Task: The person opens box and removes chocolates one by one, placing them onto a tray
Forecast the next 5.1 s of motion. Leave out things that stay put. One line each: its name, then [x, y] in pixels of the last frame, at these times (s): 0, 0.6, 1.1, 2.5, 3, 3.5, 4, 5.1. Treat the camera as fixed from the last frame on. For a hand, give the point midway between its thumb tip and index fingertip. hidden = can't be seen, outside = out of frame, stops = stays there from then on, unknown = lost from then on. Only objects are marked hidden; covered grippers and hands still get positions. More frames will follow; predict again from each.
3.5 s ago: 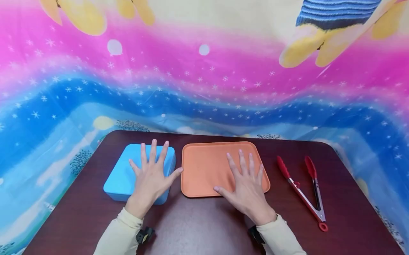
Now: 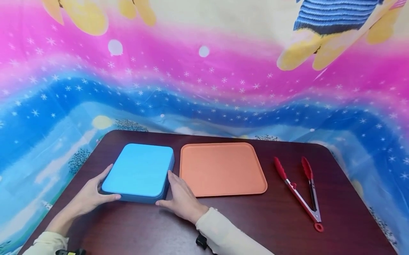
light blue square lid: [140, 169] [139, 169] [140, 170] [141, 169] [142, 168] [142, 167] [142, 167] [143, 158]
left hand: [117, 178] [118, 178] [118, 178] [120, 179] [121, 178] [122, 178] [122, 177] [124, 168]
right hand: [164, 186] [163, 184] [162, 184] [162, 182] [162, 181] [162, 180] [162, 180] [165, 167]

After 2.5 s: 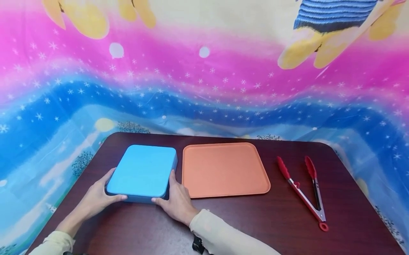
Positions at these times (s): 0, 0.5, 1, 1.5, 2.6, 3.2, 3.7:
light blue square lid: [143, 170] [144, 170] [144, 168] [145, 168] [146, 160] [147, 151] [147, 154]
blue box base: [142, 188] [144, 187] [143, 186] [141, 184] [141, 181] [141, 177] [141, 177]
left hand: [123, 181] [124, 179] [124, 180] [124, 179] [127, 170] [124, 157] [119, 156]
right hand: [165, 183] [165, 182] [165, 181] [165, 181] [168, 168] [171, 159] [175, 160]

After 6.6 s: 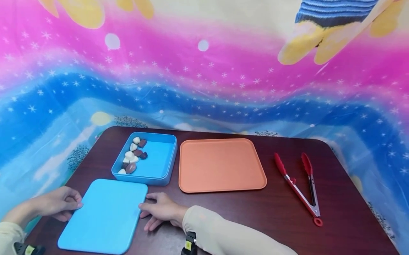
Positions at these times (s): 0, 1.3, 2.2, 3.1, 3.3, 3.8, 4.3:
light blue square lid: [105, 215] [115, 217] stops
red and steel tongs: [302, 186] [302, 186] [302, 186] [303, 186] [304, 186] [304, 178] [296, 169]
left hand: [82, 206] [111, 146] [128, 145] unknown
right hand: [142, 204] [181, 206] [271, 182] [309, 192] [308, 197] [314, 185] [306, 177]

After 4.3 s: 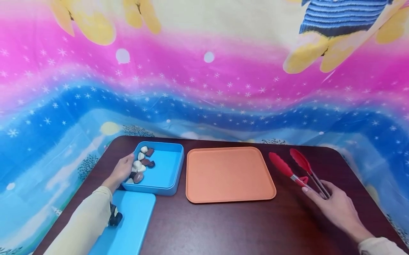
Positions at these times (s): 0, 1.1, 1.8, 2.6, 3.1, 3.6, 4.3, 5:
red and steel tongs: [305, 178] [255, 176] [226, 178] [197, 168] [185, 166] [176, 165] [171, 168] [171, 168]
right hand: [316, 186] [266, 181] [235, 181] [206, 173] [193, 168] [185, 171] [179, 176] [177, 176]

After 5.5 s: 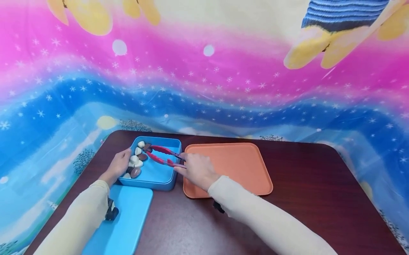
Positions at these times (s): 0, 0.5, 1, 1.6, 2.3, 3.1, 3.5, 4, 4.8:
red and steel tongs: [171, 158] [186, 156] [202, 159] [216, 162] [221, 162] [224, 164] [220, 161] [206, 161] [183, 162]
dark chocolate piece: [149, 149] [161, 145] [177, 147] [191, 149] [199, 150] stops
right hand: [179, 165] [194, 162] [210, 165] [223, 168] [227, 167] [232, 169] [227, 166] [212, 166] [192, 167]

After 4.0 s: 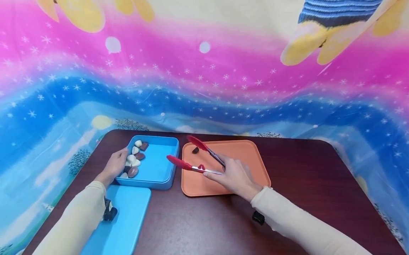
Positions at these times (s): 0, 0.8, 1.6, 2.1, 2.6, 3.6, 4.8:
red and steel tongs: [204, 159] [181, 161] [168, 166] [164, 166] [159, 165] [158, 166] [175, 165]
white chocolate piece: [136, 163] [136, 163] [136, 163] [136, 163] [136, 163] [135, 161] [146, 155]
right hand: [210, 164] [190, 166] [174, 169] [170, 170] [166, 172] [165, 171] [182, 171]

